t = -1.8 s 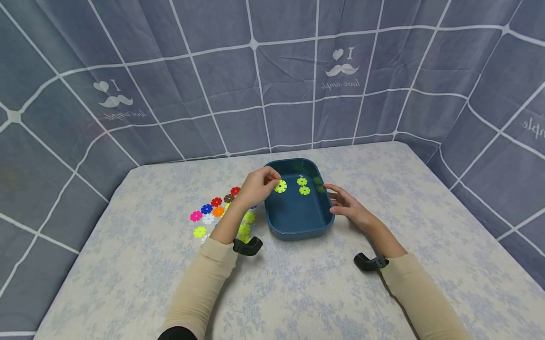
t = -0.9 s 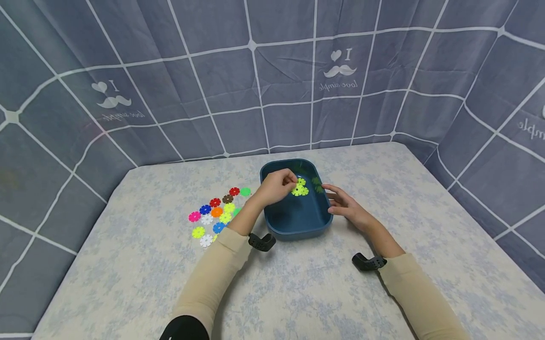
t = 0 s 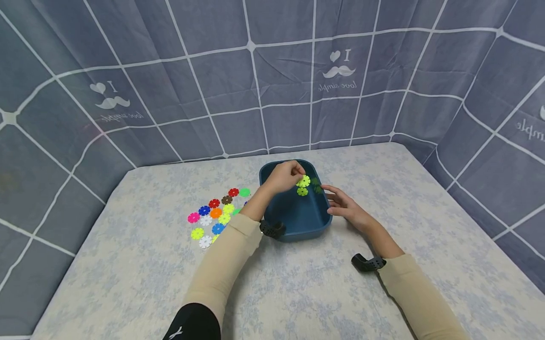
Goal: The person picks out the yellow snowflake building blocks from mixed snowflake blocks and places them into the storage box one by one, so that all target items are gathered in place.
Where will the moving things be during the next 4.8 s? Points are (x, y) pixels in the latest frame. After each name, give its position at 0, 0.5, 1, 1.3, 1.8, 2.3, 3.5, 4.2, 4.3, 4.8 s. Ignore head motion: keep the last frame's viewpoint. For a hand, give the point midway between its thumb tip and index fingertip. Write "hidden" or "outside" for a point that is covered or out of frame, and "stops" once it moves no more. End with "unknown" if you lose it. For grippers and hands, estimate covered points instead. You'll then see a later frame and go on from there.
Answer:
yellow snowflake block: (304, 181) (306, 190) (305, 200) stops
left hand: (301, 175) (301, 186) (301, 198) (301, 200) (302, 200) (302, 200) (304, 197) (300, 183) (299, 183) (291, 178)

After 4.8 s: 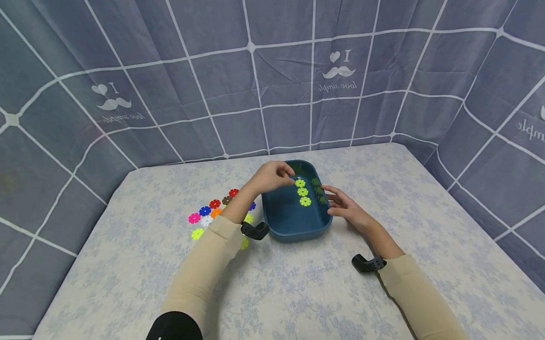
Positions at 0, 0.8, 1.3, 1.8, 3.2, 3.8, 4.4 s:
left hand: (291, 179) (261, 186) (250, 193) (235, 201) (226, 209) stops

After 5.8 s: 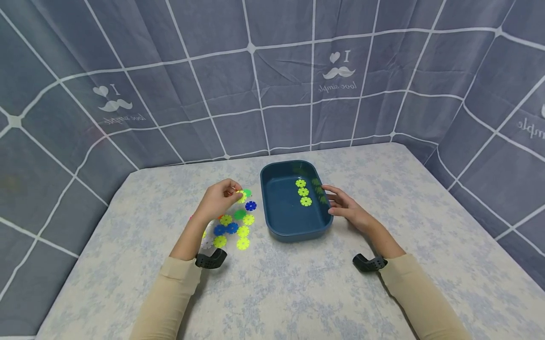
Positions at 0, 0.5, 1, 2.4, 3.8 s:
yellow snowflake block: (242, 197) (256, 192) (270, 191) (300, 199) (308, 209)
left hand: (239, 193) (254, 189) (268, 187) (299, 194) (305, 206)

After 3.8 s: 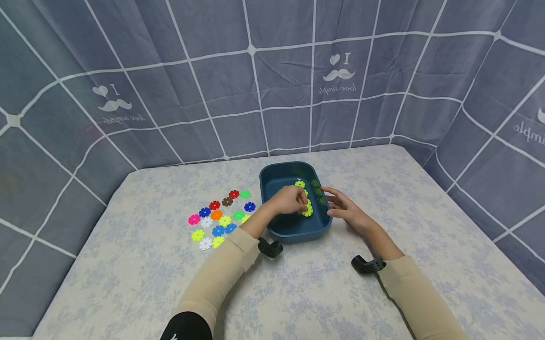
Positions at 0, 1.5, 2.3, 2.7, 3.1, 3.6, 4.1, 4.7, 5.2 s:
left hand: (304, 208) (304, 213) (303, 206) (300, 201) (294, 199) (279, 197) (262, 198) (237, 208) (220, 217)

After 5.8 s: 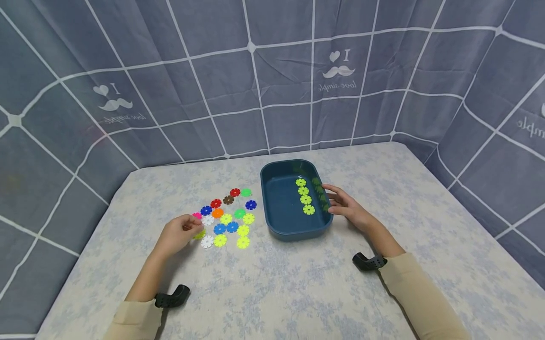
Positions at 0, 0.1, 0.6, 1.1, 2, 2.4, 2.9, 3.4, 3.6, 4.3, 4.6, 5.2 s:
yellow snowflake block: (199, 234) (199, 234) (200, 233) (200, 232) (199, 230) (200, 231) (202, 229) (214, 219) (219, 216) (233, 208) (239, 205) (250, 203)
left hand: (198, 228) (196, 229) (195, 233) (194, 234) (194, 232) (193, 230) (196, 225) (210, 215) (214, 212) (228, 204) (234, 202) (247, 199)

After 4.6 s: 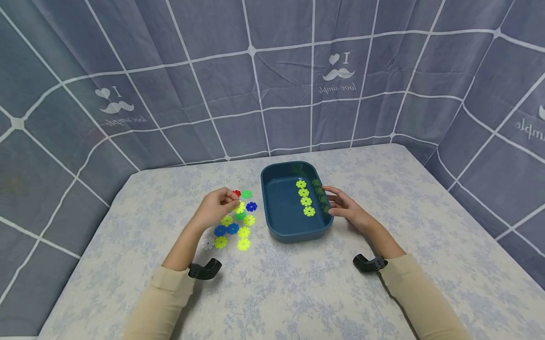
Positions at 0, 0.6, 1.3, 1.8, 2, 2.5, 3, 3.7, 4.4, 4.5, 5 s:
yellow snowflake block: (240, 207) (251, 204) (267, 202) (277, 204) (280, 205) (292, 207) (301, 211) (311, 219) stops
left hand: (235, 203) (247, 200) (264, 198) (275, 200) (278, 200) (289, 202) (300, 206) (309, 215) (309, 222) stops

